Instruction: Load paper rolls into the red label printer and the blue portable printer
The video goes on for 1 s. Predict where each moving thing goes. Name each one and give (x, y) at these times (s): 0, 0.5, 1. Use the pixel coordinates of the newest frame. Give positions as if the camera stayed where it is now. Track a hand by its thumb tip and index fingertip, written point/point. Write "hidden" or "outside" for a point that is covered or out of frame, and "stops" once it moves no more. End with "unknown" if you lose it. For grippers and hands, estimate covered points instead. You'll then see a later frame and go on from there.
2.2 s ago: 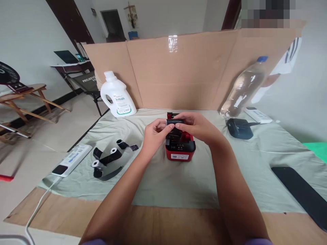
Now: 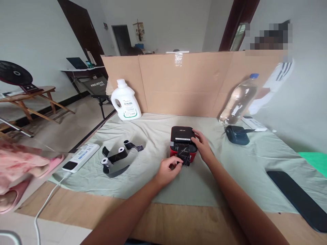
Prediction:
left hand: (181, 163)/(183, 164) (180, 161)/(180, 161) (169, 146)/(173, 141)

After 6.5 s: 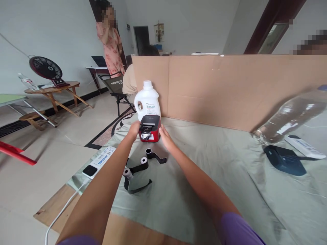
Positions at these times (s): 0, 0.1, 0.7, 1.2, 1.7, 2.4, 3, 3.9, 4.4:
dark blue portable printer: (284, 160) (284, 160) (284, 160) (278, 158) (219, 167) (215, 173) stops
left hand: (141, 122)/(142, 122) (142, 118)/(142, 114) (243, 224)/(243, 203) (247, 228)/(246, 204) (203, 169)/(200, 156) (202, 168)/(204, 160) (201, 166)/(203, 167) (202, 169)/(203, 172) (202, 168)/(204, 172)
right hand: (160, 128)/(160, 124) (171, 133)/(171, 128) (308, 188)/(318, 187) (266, 162)/(292, 164) (213, 174)/(231, 169) (206, 182)/(225, 175) (209, 182)/(223, 171) (208, 182)/(224, 168) (208, 182)/(224, 167)

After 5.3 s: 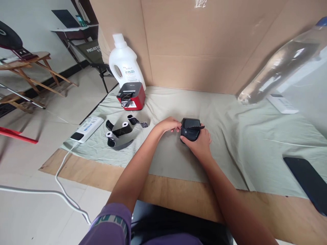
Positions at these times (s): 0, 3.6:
left hand: (180, 127)/(180, 130) (175, 108)/(177, 107)

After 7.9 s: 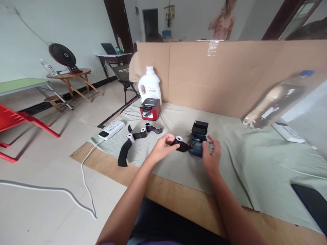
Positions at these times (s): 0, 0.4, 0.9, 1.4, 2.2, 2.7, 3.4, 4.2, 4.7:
black paper roll with white end: (179, 141) (168, 142) (151, 132) stops
black paper roll with white end: (143, 131) (143, 131) (143, 131) (142, 131) (189, 138) (196, 140) (196, 140) (198, 144) (198, 152)
left hand: (179, 145)/(173, 143) (167, 145)/(164, 143) (153, 157)/(154, 152) (153, 157)/(155, 153) (187, 142)/(188, 136) (195, 143)/(196, 135) (194, 153)/(198, 147) (196, 154)/(198, 150) (195, 157)/(195, 158)
right hand: (205, 142)/(207, 136) (168, 145)/(165, 138) (152, 132)/(152, 131) (142, 132)/(141, 130) (194, 140)/(182, 134) (202, 141)/(196, 137) (201, 138)/(197, 134) (204, 128)/(203, 119) (201, 138)/(197, 133)

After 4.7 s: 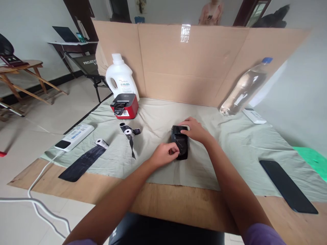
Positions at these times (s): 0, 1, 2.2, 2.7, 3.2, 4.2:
red label printer with black lid: (125, 106) (125, 106) (125, 106) (125, 106) (127, 106) (180, 129)
dark blue portable printer: (179, 140) (191, 131) (242, 125) stops
left hand: (177, 153)/(178, 154) (179, 158)/(177, 161) (180, 158)/(178, 162) (108, 98)/(105, 96) (117, 103)/(119, 103) (171, 133)/(170, 124)
right hand: (183, 132)/(178, 127) (186, 134)/(193, 121) (236, 123)/(244, 117) (152, 116)/(153, 108) (129, 111)/(136, 97) (182, 141)/(194, 124)

